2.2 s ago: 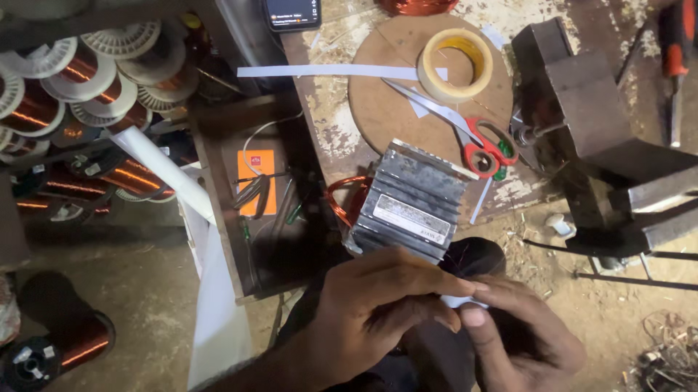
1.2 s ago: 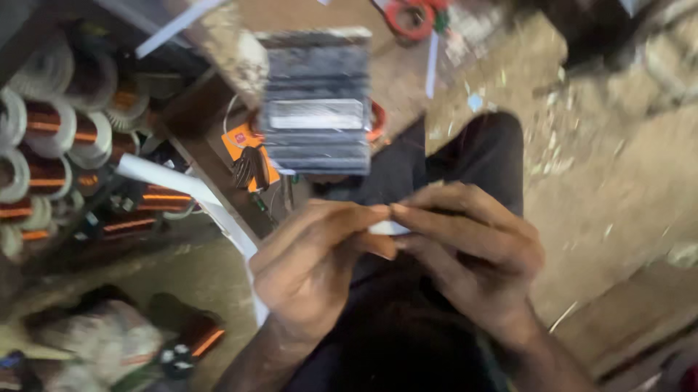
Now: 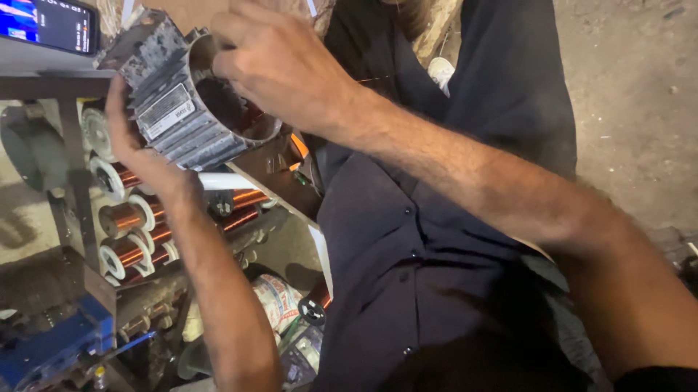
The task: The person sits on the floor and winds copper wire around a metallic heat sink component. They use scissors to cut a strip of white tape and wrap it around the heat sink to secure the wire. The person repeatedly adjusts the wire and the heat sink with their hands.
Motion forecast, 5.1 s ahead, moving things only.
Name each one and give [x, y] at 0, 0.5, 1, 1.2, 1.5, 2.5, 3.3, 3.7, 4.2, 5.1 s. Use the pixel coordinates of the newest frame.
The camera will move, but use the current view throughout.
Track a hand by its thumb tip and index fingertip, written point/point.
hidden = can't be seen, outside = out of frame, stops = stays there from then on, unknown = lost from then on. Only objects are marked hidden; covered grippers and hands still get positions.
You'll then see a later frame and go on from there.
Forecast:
finned metal motor housing with copper winding: [185, 96] [186, 93] [190, 89] [188, 89] [189, 99] [189, 98] [186, 98] [209, 93] [163, 95] [159, 115]
left hand: [146, 97]/[118, 70] [166, 94]/[167, 89] [182, 93]/[176, 86] [170, 95]/[166, 82] [167, 92]/[141, 73] [180, 107]/[182, 109] [165, 118]/[129, 91] [172, 129]/[137, 83] [133, 120]/[92, 95] [212, 160]/[88, 171]
right hand: [239, 73]/[234, 70] [235, 70]/[239, 64] [235, 52]/[222, 57] [250, 58]/[213, 39] [238, 74]/[220, 61] [241, 55]/[229, 57] [283, 150]/[263, 45] [281, 82]/[267, 59] [246, 34]/outside [237, 138]/[209, 101]

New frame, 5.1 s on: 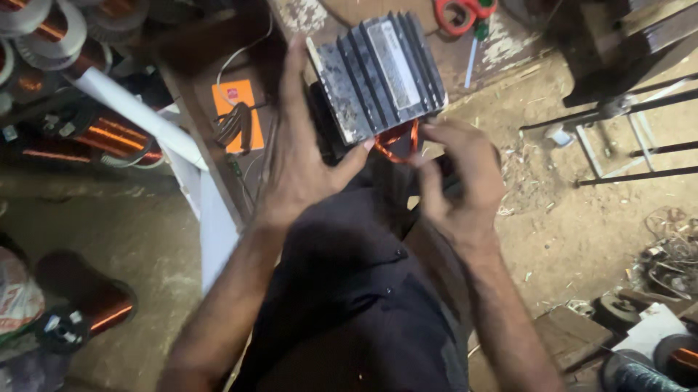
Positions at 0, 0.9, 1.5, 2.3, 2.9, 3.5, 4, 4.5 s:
left hand: [368, 137]/[287, 52] [371, 148]/[320, 66] [393, 136]/[315, 73] [395, 135]/[386, 117] [409, 143]/[397, 119] [408, 132]/[416, 120] [397, 140]/[398, 128] [408, 133]/[402, 106]
right hand: [421, 148]/[438, 116] [408, 169]/[398, 138] [421, 148]/[412, 126] [412, 148]/[420, 130] [429, 127]/[446, 108] [415, 118]/[434, 69] [420, 111]/[437, 76] [433, 106]/[437, 83]

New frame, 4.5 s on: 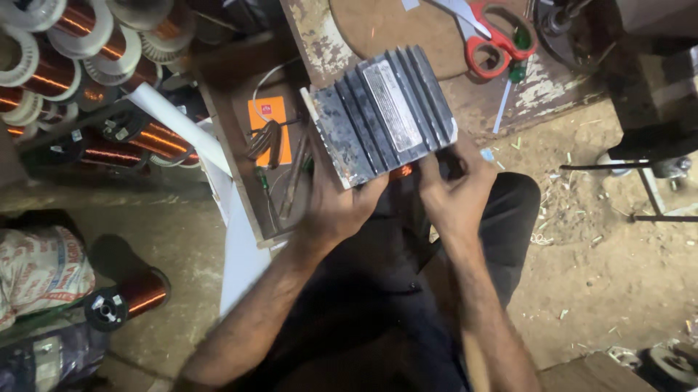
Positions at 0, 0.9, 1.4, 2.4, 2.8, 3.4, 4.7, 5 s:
finned metal motor housing with copper winding: [382, 115] [340, 154] [358, 106] [391, 113] [377, 107] [385, 115] [395, 97] [406, 118]
left hand: [397, 171]/[387, 148] [360, 197]/[273, 129] [317, 117]/[300, 83] [307, 87]/[345, 93] [273, 81]/[320, 97] [369, 190]/[301, 96] [315, 84]/[340, 71] [379, 108]/[374, 90]
right hand: [424, 147]/[431, 125] [339, 275]/[348, 232] [417, 223]/[473, 121] [426, 231]/[408, 190] [398, 191]/[380, 163] [411, 184]/[397, 164] [359, 178]/[371, 147] [390, 183]/[407, 136]

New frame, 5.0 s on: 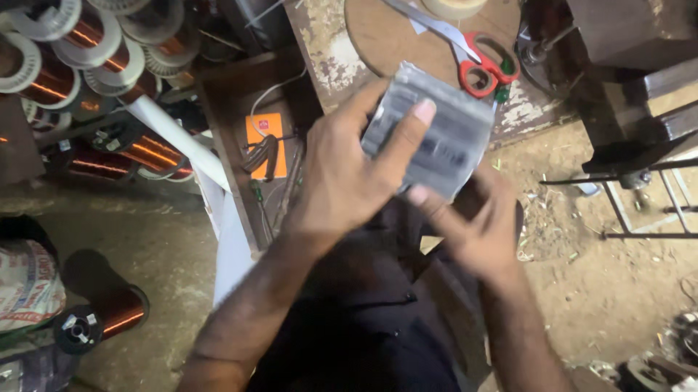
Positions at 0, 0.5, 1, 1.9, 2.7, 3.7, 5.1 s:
finned metal motor housing with copper winding: [430, 133] [412, 126] [405, 118] [404, 121] [402, 115] [380, 117] [397, 114]
left hand: [412, 123]/[400, 105] [374, 183]/[359, 128] [372, 170]/[351, 119] [342, 156]/[345, 144] [375, 171]/[344, 109] [326, 155]/[298, 96] [374, 218]/[410, 195]
right hand: [410, 192]/[425, 149] [388, 187]/[433, 147] [404, 170]/[429, 143] [441, 178]/[443, 163] [402, 198]/[433, 158] [393, 209]/[420, 165] [408, 242]/[398, 229]

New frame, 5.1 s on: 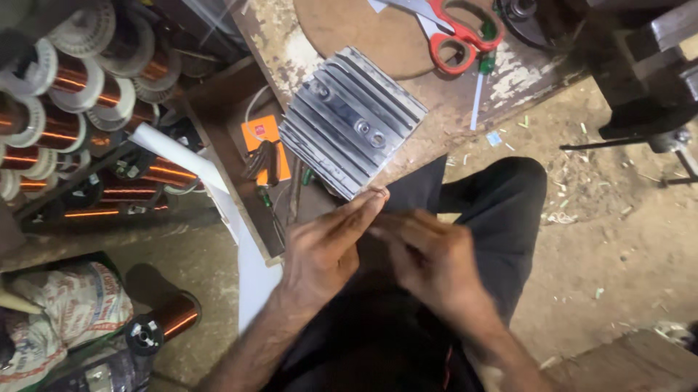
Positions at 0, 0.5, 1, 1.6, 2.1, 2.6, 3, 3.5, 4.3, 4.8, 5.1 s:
red-handled scissors: [447, 26] [447, 26] [447, 26] [689, 76] [502, 286] [430, 252] [428, 251] [436, 280] [495, 137] [475, 66] [478, 62]
thin copper wire strand: [384, 207] [487, 182] [460, 190] [396, 181] [409, 177] [411, 196] [435, 214] hidden hidden outside hidden
left hand: [352, 221]/[379, 194] [371, 205]/[374, 194] [371, 210]/[375, 194] [370, 209]/[373, 188] [377, 197]/[377, 186] [371, 215]/[382, 196] [427, 247]/[438, 216] [439, 209]/[445, 171] [285, 172]/[302, 146] outside outside
right hand: [394, 239]/[380, 228] [590, 207]/[580, 169] [541, 65]/[526, 48] [554, 66]/[562, 35] [462, 328]/[490, 290] [405, 292]/[433, 284] [410, 287]/[435, 281] [424, 279]/[433, 273] [471, 187]/[487, 160] [439, 106]/[457, 84] [439, 95]/[451, 70]

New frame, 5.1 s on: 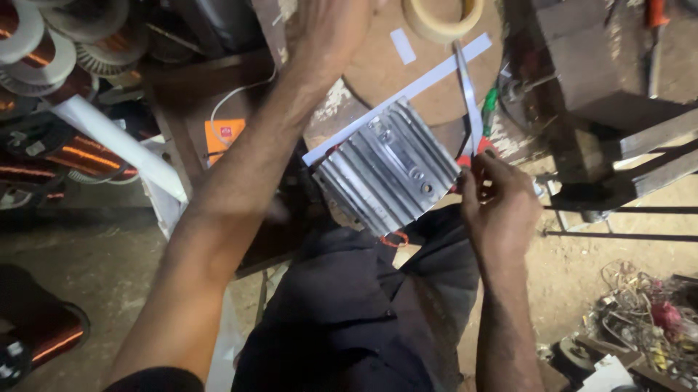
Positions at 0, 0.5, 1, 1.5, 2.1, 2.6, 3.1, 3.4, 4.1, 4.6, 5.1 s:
finned metal motor housing with copper winding: [386, 167] [375, 180] [392, 188] [394, 188] [390, 186] [386, 183] [390, 184] [387, 184] [383, 183] [390, 195] [385, 179]
red-handled scissors: [476, 133] [466, 152] stops
left hand: outside [325, 222]/[306, 145] [351, 225]/[325, 183] [354, 225]/[332, 183] [351, 222]/[332, 182] [350, 219]/[327, 180] [353, 221]/[332, 183] [342, 220]/[324, 182] [320, 190]/[327, 179] [318, 207]/[323, 202] [341, 225]/[301, 175]
right hand: [468, 170]/[483, 152] [408, 277]/[405, 255] [427, 266]/[451, 243] [430, 265]/[447, 237] [425, 263]/[424, 253] [427, 260]/[427, 255] [424, 261]/[428, 259] [412, 264]/[414, 256] [400, 239]/[403, 224] [415, 244]/[411, 229] [377, 244]/[396, 222]

